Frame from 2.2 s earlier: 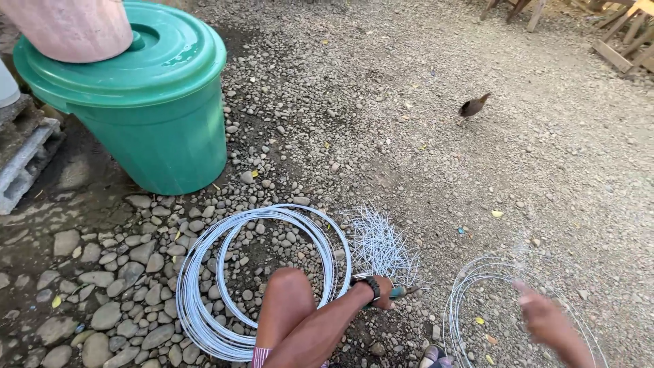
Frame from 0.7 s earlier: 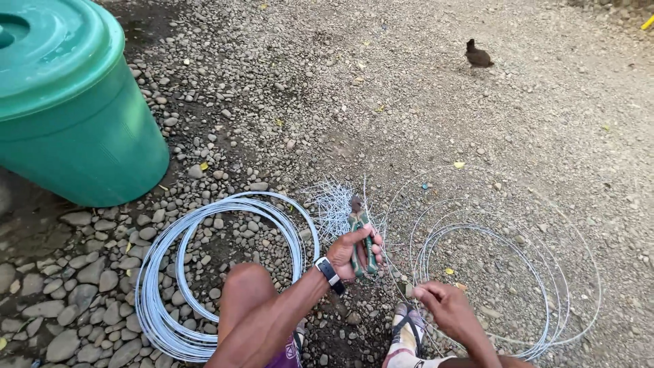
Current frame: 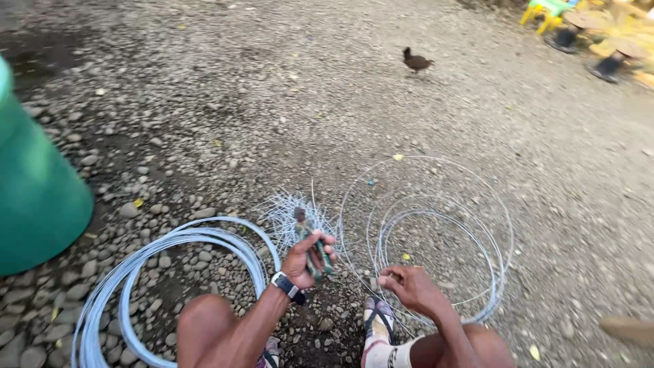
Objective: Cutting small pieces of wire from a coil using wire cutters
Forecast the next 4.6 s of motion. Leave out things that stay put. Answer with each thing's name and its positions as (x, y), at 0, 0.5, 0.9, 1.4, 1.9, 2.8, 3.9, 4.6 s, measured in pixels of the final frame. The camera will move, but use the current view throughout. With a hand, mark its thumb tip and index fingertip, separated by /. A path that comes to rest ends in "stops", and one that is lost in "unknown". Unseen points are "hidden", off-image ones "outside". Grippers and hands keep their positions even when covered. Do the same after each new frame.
green-handled wire cutters: (310, 241) (311, 237) (320, 248) (305, 225) (313, 229) (321, 234) (316, 236) (315, 238)
small thin wire coil: (437, 256) (443, 258) (420, 248) (415, 238) (415, 239) (421, 239) (423, 248) (421, 252)
left hand: (316, 234)/(318, 234) (319, 230)/(324, 233) (325, 236)/(331, 237) (314, 214)/(321, 217) (324, 218)/(329, 224) (332, 229)/(336, 232) (330, 237)/(329, 235) (327, 237)/(330, 241)
right hand: (381, 280)/(382, 282) outside (474, 234)/(471, 235) (366, 263)/(358, 253) (379, 264)/(372, 254) (367, 268)/(356, 253) (378, 265)/(371, 247) (357, 278)/(352, 269)

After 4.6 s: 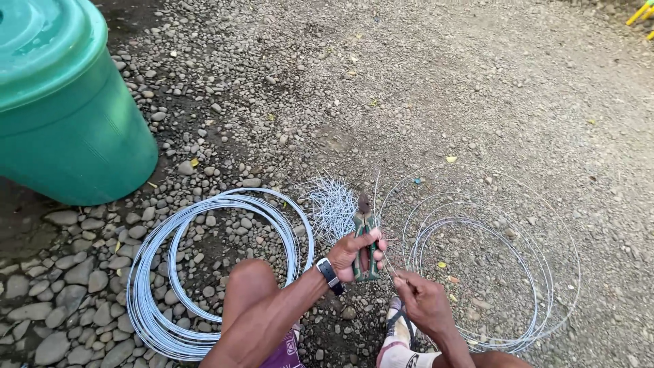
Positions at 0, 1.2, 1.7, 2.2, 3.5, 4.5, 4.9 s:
green-handled wire cutters: (364, 233) (363, 243) (391, 273) (389, 278) (358, 249) (398, 259) (372, 239)
small thin wire coil: (478, 271) (481, 270) (479, 268) (489, 270) (499, 275) (485, 277) (463, 275)
left hand: (376, 234)/(379, 238) (375, 262)/(373, 262) (389, 291)/(379, 289) (389, 292)/(381, 291) (359, 263)/(352, 260) (404, 235)/(409, 245) (374, 218)/(375, 221)
right hand: (399, 282)/(394, 271) (439, 265)/(438, 263) (423, 264)/(422, 265) (425, 268)/(422, 268) (429, 287)/(426, 295) (416, 259)/(404, 253) (413, 270)/(409, 270)

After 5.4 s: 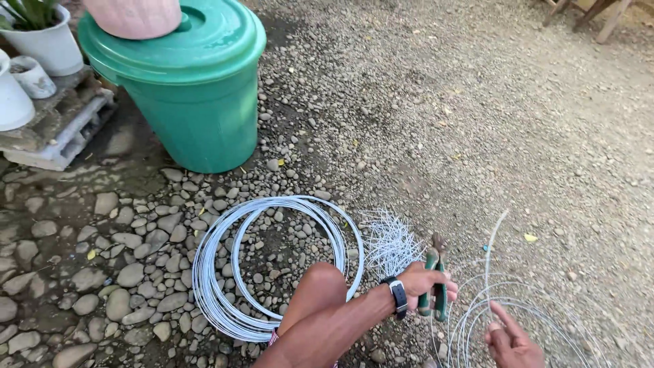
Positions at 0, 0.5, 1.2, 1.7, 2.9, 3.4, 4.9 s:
green-handled wire cutters: (433, 276) (418, 275) (425, 259) (427, 312) (442, 307) (416, 305) (435, 290)
small thin wire coil: (521, 337) (548, 360) (555, 366) outside (536, 355) outside (540, 363)
left hand: (450, 280)/(448, 278) (437, 278)/(436, 278) (439, 261)/(442, 271) (430, 330)/(423, 331) (443, 323)/(437, 313) (409, 313)/(409, 309) (448, 297)/(448, 300)
right hand: (492, 327)/(492, 303) (486, 317)/(485, 300) (455, 333)/(452, 315) (475, 338)/(513, 327) (474, 306)/(472, 303) outside (462, 321)/(462, 319)

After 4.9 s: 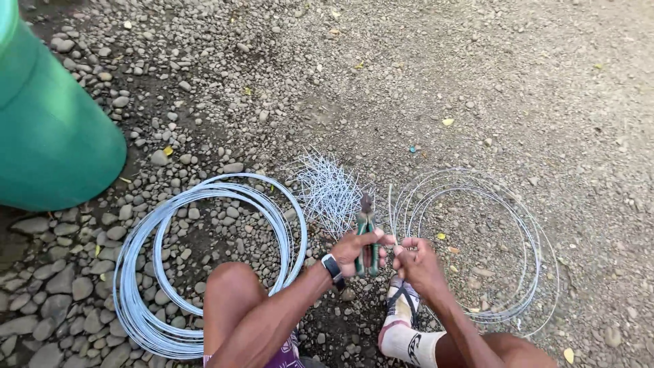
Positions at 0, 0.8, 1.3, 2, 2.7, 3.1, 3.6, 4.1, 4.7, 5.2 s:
green-handled wire cutters: (366, 231) (344, 223) (369, 253) (381, 254) (382, 259) (383, 264) (350, 246) (357, 232) (356, 239) (349, 235)
small thin wire coil: (472, 250) (471, 251) (476, 231) (472, 251) (473, 247) (471, 250) (463, 250) (468, 248) (462, 247) (464, 246)
left hand: (378, 234)/(381, 233) (356, 221)/(359, 228) (379, 265)/(371, 273) (383, 272)/(374, 270) (384, 277)/(373, 277) (390, 284)/(376, 286) (345, 263)/(338, 256) (363, 242)/(361, 245) (366, 235)/(373, 241) (363, 237)/(362, 245)
right hand: (398, 250)/(399, 245) (396, 272)/(393, 276) (407, 257)/(434, 224) (415, 244)/(414, 240) (408, 248)/(408, 248) (405, 252)/(405, 254) (418, 276)/(415, 282) (420, 251)/(413, 252) (383, 262)/(383, 268) (411, 270)/(423, 265)

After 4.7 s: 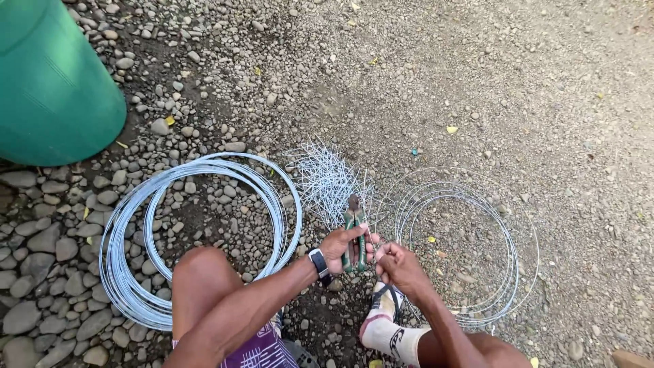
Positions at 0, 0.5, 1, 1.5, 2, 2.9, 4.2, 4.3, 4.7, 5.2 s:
green-handled wire cutters: (354, 230) (347, 225) (343, 220) (376, 247) (377, 248) (344, 239) (372, 214) (374, 210) (358, 210) (363, 245)
small thin wire coil: (457, 250) (458, 249) (464, 249) (464, 250) (464, 248) (454, 250) (467, 251) (468, 252) (471, 258) (496, 259)
left hand: (365, 227)/(371, 234) (361, 229)/(359, 236) (358, 223)/(357, 230) (375, 267)/(370, 265) (377, 265)/(365, 266) (340, 252)/(335, 240) (385, 219)/(383, 222) (387, 211)/(391, 213) (371, 204)/(375, 212) (378, 262)/(366, 270)
right hand: (378, 256)/(377, 262) (404, 267)/(416, 263) (433, 248)/(447, 239) (416, 237)/(417, 241) (410, 242)/(412, 244) (414, 283)/(411, 290) (418, 247)/(413, 245) (406, 246)/(401, 245) (389, 246)/(384, 250) (405, 261)/(447, 225)

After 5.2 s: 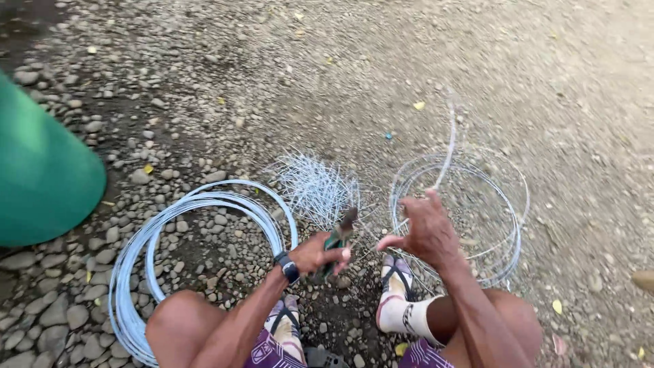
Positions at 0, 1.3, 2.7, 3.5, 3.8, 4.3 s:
green-handled wire cutters: (335, 239) (345, 224) (334, 222) (323, 226) (360, 257) (341, 226)
small thin wire coil: (457, 217) (419, 214) (420, 235) (424, 239) (435, 221) (437, 230)
left hand: (352, 251)/(343, 262) (353, 245)/(344, 248) (346, 225)/(346, 226) (334, 219)/(338, 225) (368, 260)/(361, 275) (351, 239)/(349, 238)
right hand: (377, 243)/(403, 198) (365, 205)/(359, 201) (385, 228)/(383, 235) (393, 265)/(404, 271) (399, 246)/(415, 219) (414, 229)/(414, 226)

